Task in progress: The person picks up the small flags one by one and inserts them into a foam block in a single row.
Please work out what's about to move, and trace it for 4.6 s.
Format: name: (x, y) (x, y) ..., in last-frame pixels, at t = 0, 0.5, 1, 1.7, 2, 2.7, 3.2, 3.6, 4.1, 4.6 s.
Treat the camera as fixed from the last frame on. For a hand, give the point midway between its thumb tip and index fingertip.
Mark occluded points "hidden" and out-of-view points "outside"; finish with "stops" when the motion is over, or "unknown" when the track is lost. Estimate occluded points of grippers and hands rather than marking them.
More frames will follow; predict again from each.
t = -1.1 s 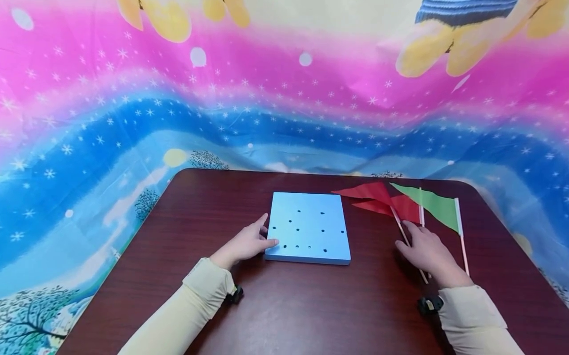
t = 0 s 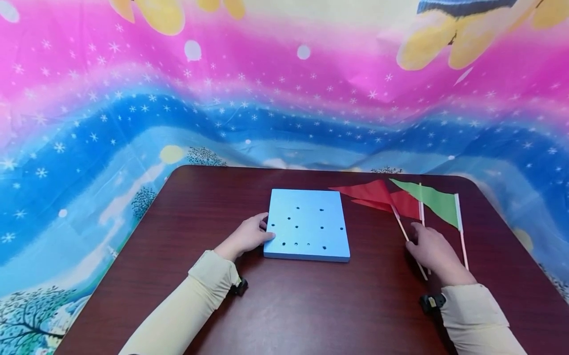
red pennant flag on wooden stick: (380, 192) (379, 192) (376, 193) (378, 183) (386, 171) (413, 152) (405, 154) (403, 146) (398, 148) (401, 132)
right hand: (415, 235) (415, 241) (415, 244) (414, 238) (410, 232) (394, 219) (389, 219) (377, 210) (370, 207) (376, 195)

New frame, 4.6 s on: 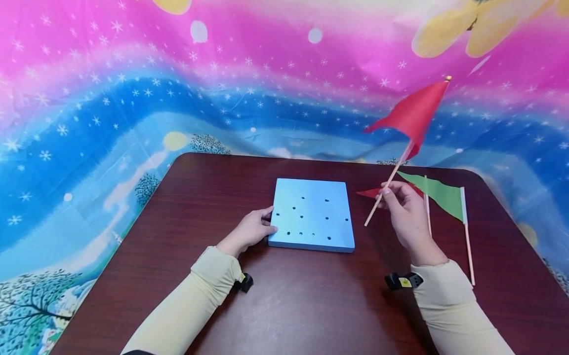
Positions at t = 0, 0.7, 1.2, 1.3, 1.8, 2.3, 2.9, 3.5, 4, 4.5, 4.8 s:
red pennant flag on wooden stick: (416, 122) (419, 138) (398, 139) (389, 137) (352, 136) (322, 139) (304, 141) (284, 152) (278, 155) (266, 141) (266, 141)
right hand: (385, 187) (378, 183) (355, 183) (350, 182) (325, 182) (303, 184) (288, 185) (282, 192) (281, 194) (287, 196) (298, 198)

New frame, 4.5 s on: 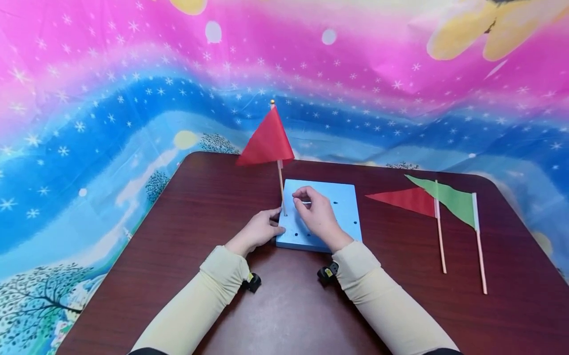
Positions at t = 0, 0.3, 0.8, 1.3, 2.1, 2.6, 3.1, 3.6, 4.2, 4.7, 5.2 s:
red pennant flag on wooden stick: (424, 203) (424, 203) (424, 203) (424, 203) (424, 203) (424, 203) (424, 203) (425, 203) (425, 202) (417, 199) (419, 181)
right hand: (296, 197) (308, 199) (331, 200) (350, 204) (385, 209) (413, 216) (438, 221) (447, 231) (449, 231) (452, 233) (442, 214)

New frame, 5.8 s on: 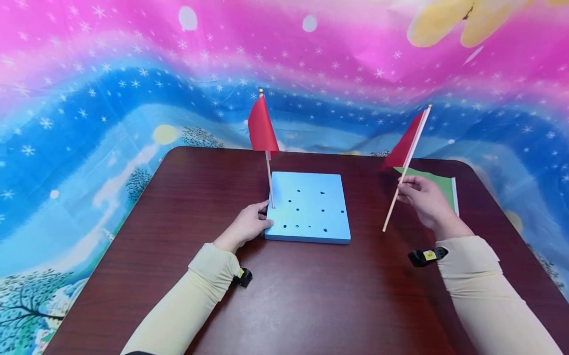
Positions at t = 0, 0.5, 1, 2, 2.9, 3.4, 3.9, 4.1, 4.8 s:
red pennant flag on wooden stick: (406, 148) (383, 136) (350, 133) (326, 127) (314, 129) (310, 132) (305, 140) (304, 141) (308, 136)
right hand: (401, 184) (374, 172) (344, 171) (321, 167) (313, 169) (311, 174) (307, 181) (306, 182) (311, 182)

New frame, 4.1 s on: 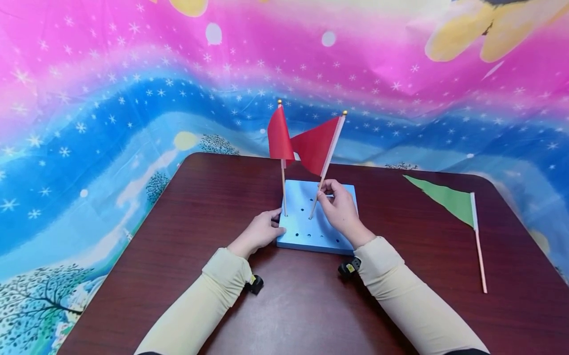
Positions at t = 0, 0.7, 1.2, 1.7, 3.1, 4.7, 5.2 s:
right hand: (320, 190) (325, 190) (340, 194) (365, 200) (447, 220) unknown

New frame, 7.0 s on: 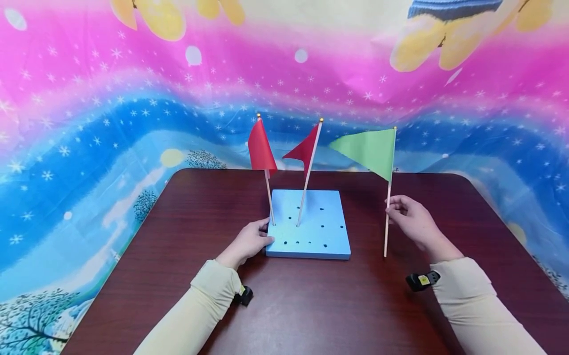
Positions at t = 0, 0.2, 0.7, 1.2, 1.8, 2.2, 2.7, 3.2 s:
green pennant flag on wooden stick: (380, 155) (378, 151) (370, 147) (362, 146) (357, 148) (354, 149) (337, 153) (334, 158)
right hand: (390, 207) (383, 204) (365, 196) (352, 191) (345, 189) (342, 189) (335, 193) (331, 196)

